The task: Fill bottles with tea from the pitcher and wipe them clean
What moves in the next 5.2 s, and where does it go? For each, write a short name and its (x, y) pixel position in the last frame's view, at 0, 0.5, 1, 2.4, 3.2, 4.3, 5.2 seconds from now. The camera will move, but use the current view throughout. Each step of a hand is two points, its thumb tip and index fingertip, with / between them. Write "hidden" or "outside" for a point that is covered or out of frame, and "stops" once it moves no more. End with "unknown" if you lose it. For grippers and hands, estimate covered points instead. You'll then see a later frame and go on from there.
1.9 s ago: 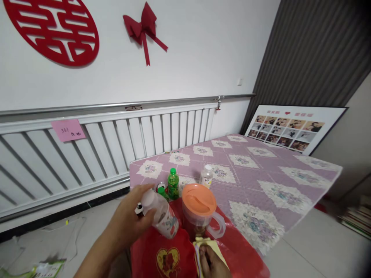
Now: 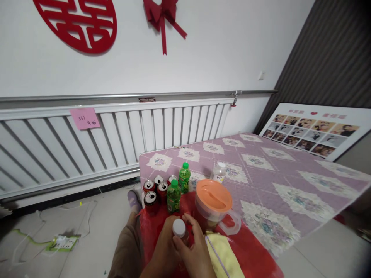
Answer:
white bottle cap: (179, 227) (179, 226) (179, 227) (179, 226) (179, 226) (222, 249) hidden
right hand: (179, 237)/(183, 216) (177, 231)/(178, 218) (178, 233)/(178, 215) (177, 233)/(181, 217) (178, 233)/(179, 215) (218, 251)/(219, 237) (260, 258)/(247, 244)

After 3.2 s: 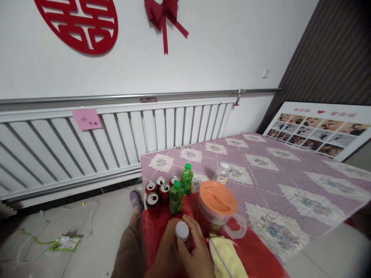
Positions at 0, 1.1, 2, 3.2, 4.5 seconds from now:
white bottle cap: (182, 229) (227, 254) hidden hidden (253, 259)
folded yellow cloth: (227, 259) (227, 259) (227, 259) (227, 259) (236, 266)
left hand: (190, 238)/(188, 229) (186, 246)/(183, 224) (185, 246)/(181, 226) (186, 246)/(181, 224) (191, 248)/(186, 224)
right hand: (181, 237)/(182, 218) (223, 257)/(223, 241) (267, 264)/(253, 249) (238, 264)/(236, 247) outside/(226, 255)

